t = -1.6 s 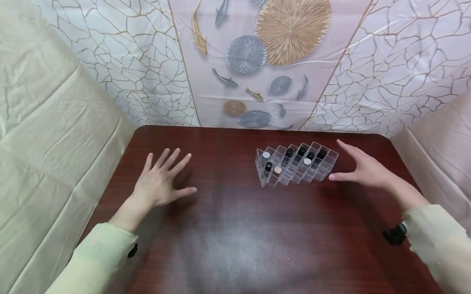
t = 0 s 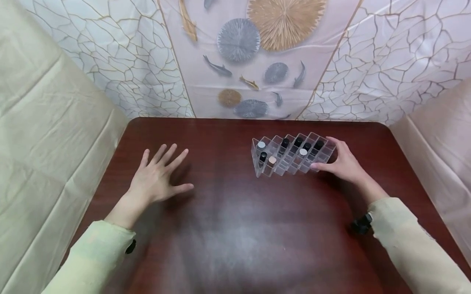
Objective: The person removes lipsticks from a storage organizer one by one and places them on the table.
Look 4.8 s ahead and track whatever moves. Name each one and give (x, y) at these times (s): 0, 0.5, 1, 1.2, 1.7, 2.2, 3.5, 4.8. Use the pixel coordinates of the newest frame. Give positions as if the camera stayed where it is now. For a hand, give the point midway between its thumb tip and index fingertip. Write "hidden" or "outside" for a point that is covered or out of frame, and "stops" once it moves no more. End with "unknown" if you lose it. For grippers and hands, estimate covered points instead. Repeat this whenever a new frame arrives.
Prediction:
clear acrylic lipstick organizer: (292, 155) (290, 155) (279, 156) (273, 156) (264, 156) (254, 155) stops
silver lipstick: (261, 147) (259, 143) (247, 144) (242, 144) (232, 143) (222, 141) stops
black lipstick: (263, 158) (259, 154) (247, 154) (241, 155) (231, 154) (221, 152) (217, 151) (217, 151)
rose gold square lipstick: (272, 163) (267, 159) (254, 160) (248, 160) (238, 160) (228, 159) (223, 158) (223, 158)
right hand: (323, 151) (321, 154) (310, 156) (304, 156) (294, 156) (284, 154) stops

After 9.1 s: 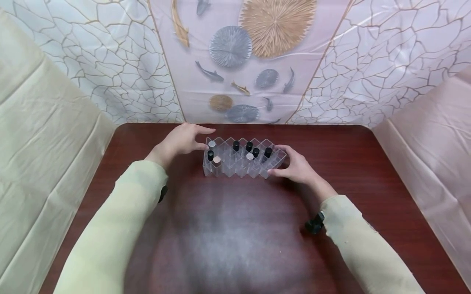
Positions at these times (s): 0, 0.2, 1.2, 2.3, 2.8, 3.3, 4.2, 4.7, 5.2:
silver lipstick: (212, 145) (212, 145) (212, 146) (212, 139) (206, 134) (199, 144) (200, 175) (201, 188) (199, 193)
left hand: (217, 140) (217, 141) (218, 145) (218, 132) (211, 127) (204, 137) (206, 168) (206, 181) (204, 187)

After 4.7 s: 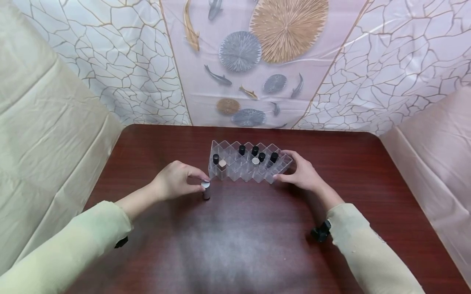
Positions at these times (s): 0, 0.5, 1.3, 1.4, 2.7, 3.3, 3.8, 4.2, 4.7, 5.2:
left hand: (211, 184) (209, 191) (212, 181) (212, 175) (218, 154) (222, 157) (222, 158) (223, 157) (222, 151) (220, 146)

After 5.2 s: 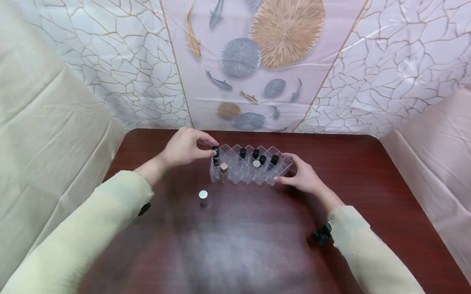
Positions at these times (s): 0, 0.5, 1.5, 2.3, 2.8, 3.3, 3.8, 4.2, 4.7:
black lipstick: (216, 156) (215, 163) (221, 192) (222, 198) stops
left hand: (222, 149) (221, 156) (227, 186) (228, 194) (229, 192) (226, 170) (225, 160) (226, 159) (229, 165)

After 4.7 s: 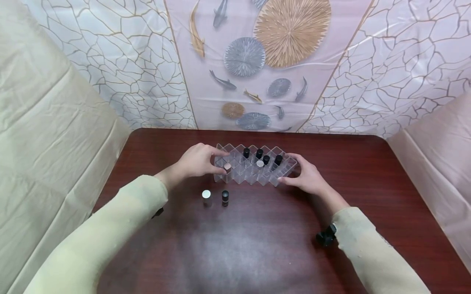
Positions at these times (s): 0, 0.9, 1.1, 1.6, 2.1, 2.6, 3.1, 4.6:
rose gold square lipstick: (227, 169) (228, 170) (229, 170) (228, 167) (228, 163) (233, 167) (238, 182) (240, 199)
left hand: (233, 164) (234, 169) (235, 168) (234, 163) (235, 156) (241, 160) (246, 175) (247, 193)

